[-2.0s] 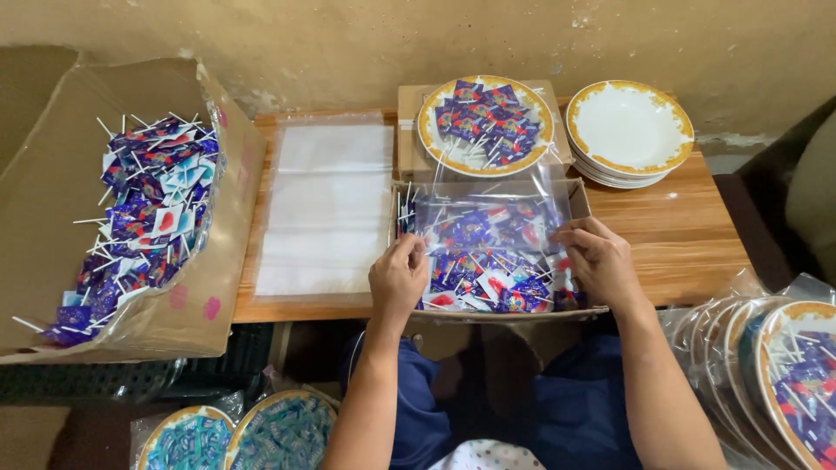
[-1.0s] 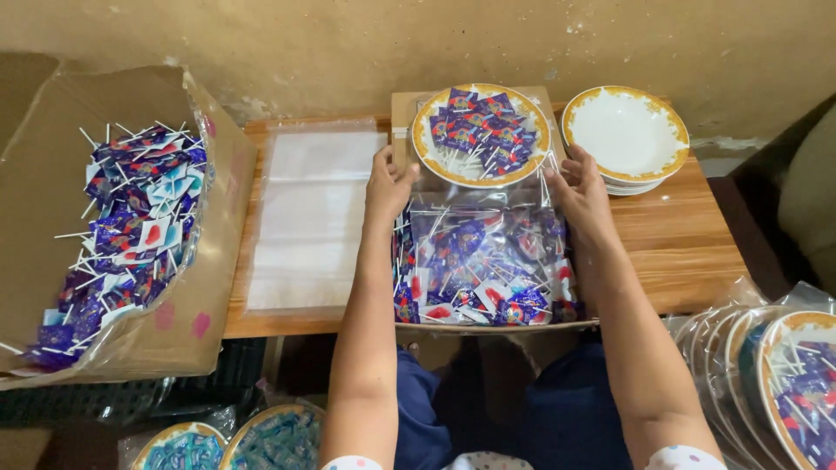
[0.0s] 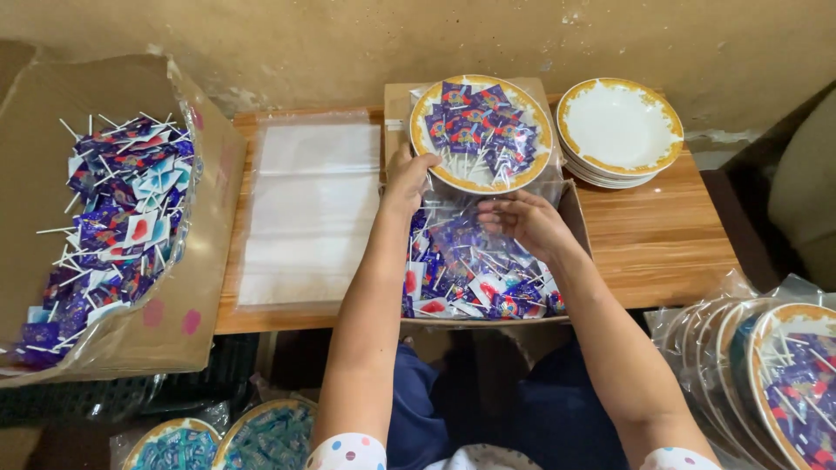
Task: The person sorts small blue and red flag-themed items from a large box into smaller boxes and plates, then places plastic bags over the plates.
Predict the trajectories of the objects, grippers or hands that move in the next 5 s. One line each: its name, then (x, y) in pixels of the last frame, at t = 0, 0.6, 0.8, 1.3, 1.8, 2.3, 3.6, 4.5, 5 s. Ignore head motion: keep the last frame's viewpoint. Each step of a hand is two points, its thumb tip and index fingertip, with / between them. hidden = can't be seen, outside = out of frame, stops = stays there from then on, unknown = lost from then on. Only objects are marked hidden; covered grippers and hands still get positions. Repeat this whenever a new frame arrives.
gold-rimmed plate filled with lollipops: (481, 133) (494, 157) (500, 180) (494, 191) (489, 213) (498, 226) (685, 225) (661, 239) (664, 248)
clear plastic bag: (481, 189) (494, 163) (500, 184) (494, 192) (489, 214) (499, 227) (687, 225) (661, 239) (664, 248)
left hand: (445, 160)/(432, 147) (443, 187)/(442, 172) (446, 197)/(445, 191) (435, 182)/(422, 158) (437, 193)/(419, 152) (435, 195)/(445, 181) (622, 198)/(617, 199) (610, 220)/(598, 210) (613, 157)/(601, 115)
right hand: (502, 205)/(491, 198) (515, 174)/(492, 166) (534, 171)/(508, 159) (572, 179)/(542, 151) (551, 194)/(560, 140) (552, 181)/(537, 191) (723, 183)/(737, 202) (707, 223)/(715, 225) (684, 149)/(687, 143)

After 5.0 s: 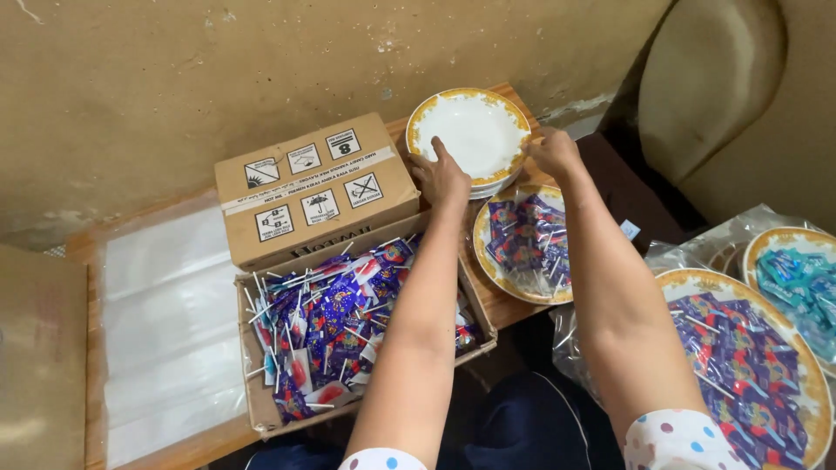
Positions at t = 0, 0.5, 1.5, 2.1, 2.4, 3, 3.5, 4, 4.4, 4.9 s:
white gold-rimmed plate: (468, 136) (471, 135) (315, 198) (311, 205) stops
clear plastic bag: (172, 333) (172, 333) (172, 333) (172, 333) (179, 325) (143, 356) (104, 306) (35, 167) (229, 169) (284, 218)
left hand: (459, 177)/(434, 140) (443, 159)/(430, 140) (270, 257)/(250, 236) (193, 291)/(172, 279) (201, 376)/(193, 352) (66, 353)/(16, 340) (28, 338)/(12, 335) outside (145, 220)/(130, 204) (289, 276)/(261, 258)
right hand: (525, 148)/(528, 140) (509, 161)/(527, 153) (363, 212)/(388, 186) (341, 206)/(347, 181) (207, 297)/(207, 279) (173, 301)/(165, 294) (150, 253)/(139, 246) (158, 159)/(101, 160) (296, 199)/(283, 194) (339, 223)/(356, 223)

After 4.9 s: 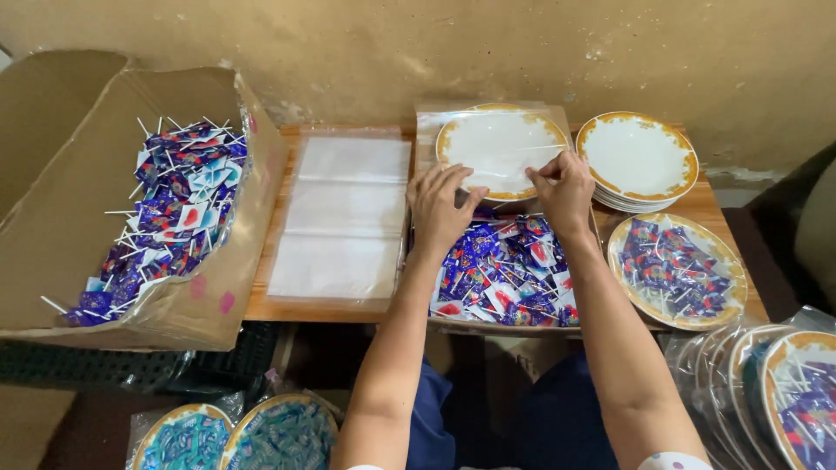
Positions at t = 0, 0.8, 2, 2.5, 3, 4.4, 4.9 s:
left hand: (489, 191)/(471, 171) (485, 196)/(486, 190) (462, 192)/(461, 190) (460, 188)/(461, 190) (413, 178)/(414, 175) (435, 183)/(450, 158) (444, 179)/(444, 154)
right hand: (528, 172)/(546, 175) (525, 194)/(541, 189) (500, 207)/(505, 204) (472, 212)/(491, 189) (547, 191)/(547, 183) (574, 174)/(559, 157) (539, 175)/(553, 173)

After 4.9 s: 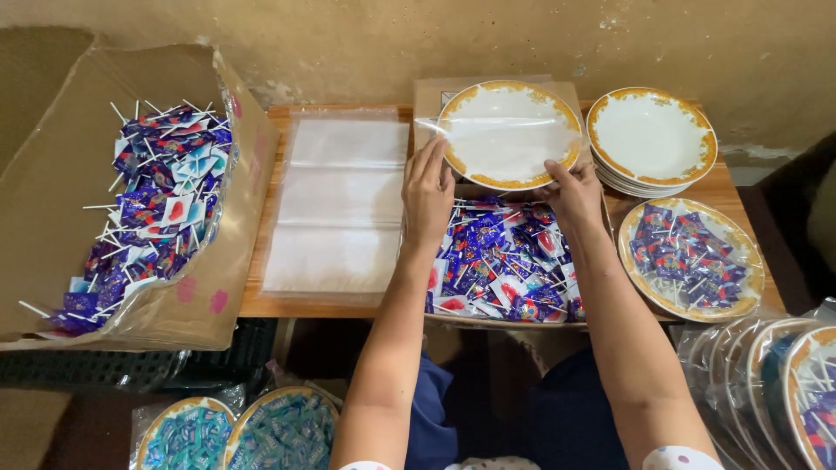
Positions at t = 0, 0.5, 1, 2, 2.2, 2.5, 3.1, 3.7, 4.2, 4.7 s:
white gold-rimmed plate: (509, 134) (584, 203) (560, 261) (549, 218) (538, 196) (525, 175) (501, 138) stops
clear plastic bag: (496, 134) (492, 125) (501, 138) (502, 131) (472, 126) (454, 129) (488, 76) (537, 91) stops
left hand: (447, 169)/(446, 142) (443, 172)/(434, 135) (465, 182)/(473, 146) (476, 195)/(490, 173) (466, 175)/(456, 162) (451, 168)/(449, 162) (452, 167)/(439, 138) (437, 258)/(431, 227) (450, 289)/(455, 243) (435, 241)/(449, 217)
right hand: (549, 162)/(563, 160) (648, 182)/(648, 160) (603, 193)/(613, 146) (609, 182)/(604, 156) (615, 174)/(620, 151) (597, 167)/(605, 151) (562, 170)/(592, 134) (569, 235)/(570, 217) (533, 281)/(533, 219) (546, 242)/(539, 230)

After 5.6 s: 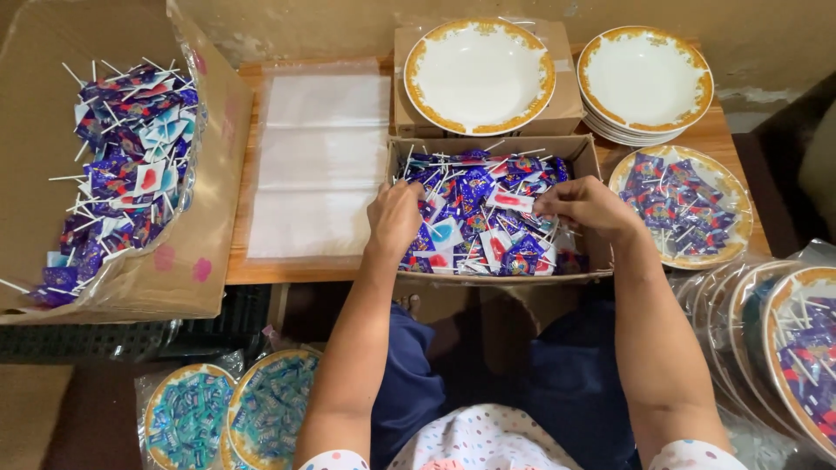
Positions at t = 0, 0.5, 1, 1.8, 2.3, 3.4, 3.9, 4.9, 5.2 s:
purple-wrapped lollipop: hidden hidden hidden hidden hidden hidden (541, 158) (520, 104) (516, 67)
left hand: (410, 212)/(423, 203) (456, 209)/(445, 183) (459, 231)/(468, 233) (445, 196)/(422, 137) (467, 235)/(512, 169) (436, 176)/(443, 155) (464, 170)/(470, 160) (442, 124)/(446, 118) (429, 134)/(432, 119)
right hand: (543, 209)/(540, 208) (522, 182)/(523, 164) (517, 195)/(519, 195) (552, 175)/(548, 173) (551, 177)/(545, 173) (526, 192)/(529, 185) (558, 180)/(557, 173) (542, 115)/(546, 116) (539, 80)/(543, 86)

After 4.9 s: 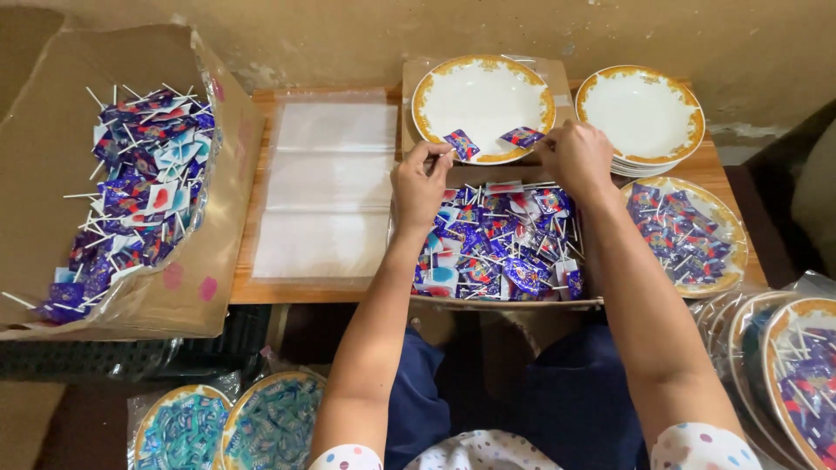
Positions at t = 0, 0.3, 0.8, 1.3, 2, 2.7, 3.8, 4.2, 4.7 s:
purple-wrapped lollipop: (521, 137) (516, 101) (504, 94) (488, 91) stops
purple-wrapped lollipop: (461, 145) (455, 140) (460, 109) (455, 101) stops
purple-wrapped lollipop: hidden hidden hidden hidden hidden (486, 204) (495, 105) (479, 125) (495, 102)
purple-wrapped lollipop: hidden hidden hidden hidden hidden (445, 248) (452, 125) (445, 124) (460, 119)
left hand: (448, 155)/(452, 149) (434, 163)/(437, 149) (453, 127)/(457, 127) (428, 149)/(429, 151) (424, 221)/(431, 220) (427, 262)/(425, 261) (440, 156)/(441, 157) (437, 143)/(435, 143) (447, 142)/(447, 137)
right hand: (542, 148)/(546, 149) (539, 114)/(543, 120) (523, 115)/(528, 120) (521, 144)/(522, 148) (469, 223)/(468, 220) (520, 217)/(521, 212) (521, 118)/(525, 121) (512, 133)/(513, 133) (521, 103)/(521, 108)

